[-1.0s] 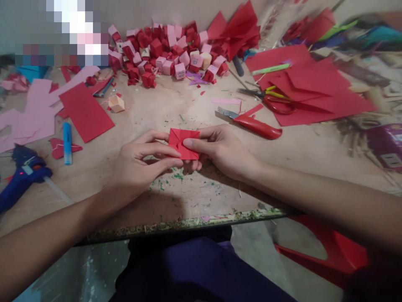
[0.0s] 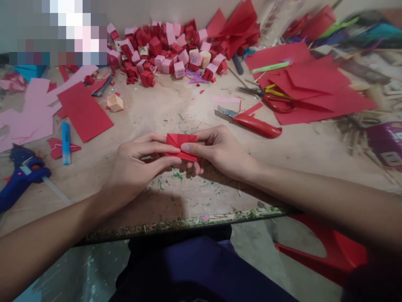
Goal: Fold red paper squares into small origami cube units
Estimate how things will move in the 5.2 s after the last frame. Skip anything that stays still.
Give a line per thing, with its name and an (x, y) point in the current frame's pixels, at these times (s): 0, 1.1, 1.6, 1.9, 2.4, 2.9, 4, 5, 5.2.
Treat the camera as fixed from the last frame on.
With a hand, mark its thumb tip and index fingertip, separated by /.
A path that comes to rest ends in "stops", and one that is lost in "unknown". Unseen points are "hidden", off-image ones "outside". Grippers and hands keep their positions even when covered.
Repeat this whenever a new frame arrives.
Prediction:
folded red origami paper: (181, 146) (169, 130) (174, 129) (174, 131) (173, 130) (178, 138) (176, 140) (178, 145) (173, 145)
left hand: (180, 157)/(182, 152) (166, 140)/(167, 141) (171, 142)/(170, 140) (164, 140)/(166, 144) (166, 140)/(160, 141) (167, 142)/(163, 145) (171, 146)/(171, 154) (176, 149)/(175, 157) (170, 142)/(168, 139)
right hand: (175, 143)/(182, 160) (183, 143)/(179, 116) (182, 137)/(181, 140) (179, 140)/(183, 143) (182, 141)/(189, 126) (176, 143)/(175, 147) (175, 143)/(178, 154) (175, 143)/(180, 156) (172, 154)/(176, 163)

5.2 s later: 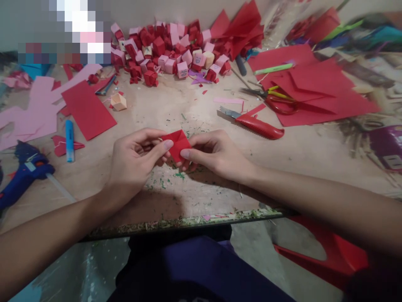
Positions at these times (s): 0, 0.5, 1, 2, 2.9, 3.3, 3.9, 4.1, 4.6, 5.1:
folded red origami paper: (177, 144) (176, 141) (176, 141) (181, 147) (178, 153) stops
left hand: (174, 141)/(171, 138) (172, 148)/(165, 128) (172, 146)/(167, 130) (178, 147)/(174, 144) (174, 142)/(171, 142) (177, 148)/(172, 141) (178, 143)/(176, 144) (178, 147)/(177, 144) (177, 149)/(175, 144) (175, 147)/(178, 152)
right hand: (175, 153)/(179, 163) (176, 149)/(179, 159) (176, 146)/(181, 158) (179, 144)/(183, 153) (180, 150)/(172, 148) (177, 144)/(176, 147) stops

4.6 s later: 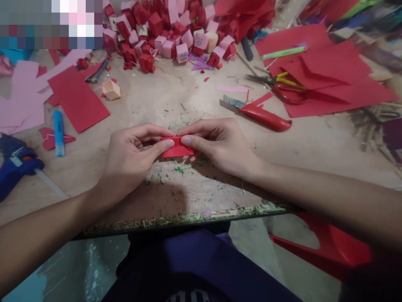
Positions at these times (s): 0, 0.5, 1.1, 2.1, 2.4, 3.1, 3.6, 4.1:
left hand: (175, 142)/(173, 137) (174, 140)/(177, 146) (170, 140)/(174, 148) (174, 141)/(178, 146) (176, 140)/(179, 145) (179, 142)/(179, 149) (177, 139)/(177, 145) (173, 141)/(173, 126)
right hand: (178, 139)/(175, 141) (177, 139)/(176, 142) (178, 136)/(183, 148) (175, 143)/(177, 156) (173, 142)/(178, 153) (176, 139)/(181, 152) (176, 138)/(179, 146) (174, 135)/(178, 145)

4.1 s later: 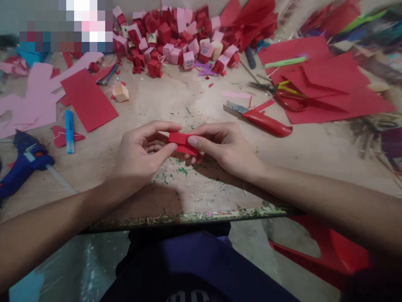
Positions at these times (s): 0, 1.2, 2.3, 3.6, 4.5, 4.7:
folded red origami paper: (182, 143) (192, 147) (184, 142) (186, 139) (186, 137) (181, 144)
left hand: (179, 143)/(180, 128) (190, 151)/(182, 150) (177, 138)/(178, 144) (176, 139)/(176, 138) (168, 136)/(166, 143) (160, 140)/(157, 141)
right hand: (182, 137)/(184, 146) (185, 141)/(187, 147) (183, 137)/(191, 148) (187, 133)/(188, 148) (190, 133)/(191, 146) (193, 140)/(199, 158)

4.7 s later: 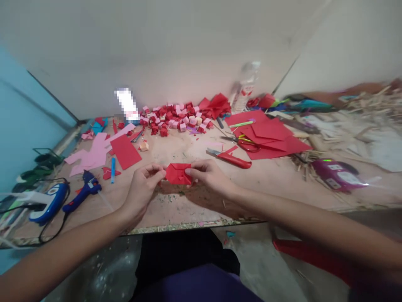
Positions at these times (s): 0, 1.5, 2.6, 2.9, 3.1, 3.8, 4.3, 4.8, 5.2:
folded red origami paper: (178, 174) (174, 202) (180, 164) (178, 168) (180, 169) (179, 175) (182, 176) (179, 176) (178, 175)
left hand: (168, 172)/(166, 173) (169, 207)/(170, 210) (181, 163)/(179, 165) (176, 166)/(177, 166) (177, 166)/(175, 167) (177, 171)/(176, 168) (174, 170)/(178, 168) (177, 172)/(177, 170) (175, 169)/(174, 172)
right hand: (185, 172)/(188, 181) (182, 202)/(181, 208) (185, 158)/(184, 162) (180, 168)/(180, 169) (181, 167)/(181, 171) (182, 171)/(178, 169) (177, 166)/(181, 175) (176, 172)/(180, 174) (177, 172)/(181, 174)

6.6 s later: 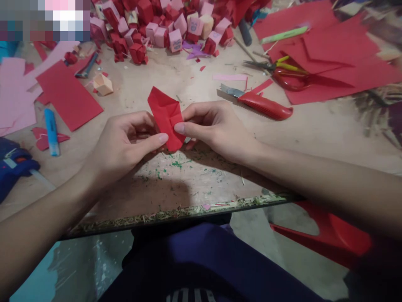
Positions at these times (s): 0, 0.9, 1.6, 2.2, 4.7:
folded red origami paper: (167, 118) (171, 131) (171, 137) (168, 135) (175, 112)
left hand: (179, 137)/(169, 139) (170, 142)/(170, 124) (165, 127)/(164, 127) (168, 139)/(168, 125) unknown
right hand: (169, 128)/(175, 131) (177, 122)/(175, 126) (175, 131)/(167, 130) (170, 135)/(170, 139) (182, 107)/(181, 116)

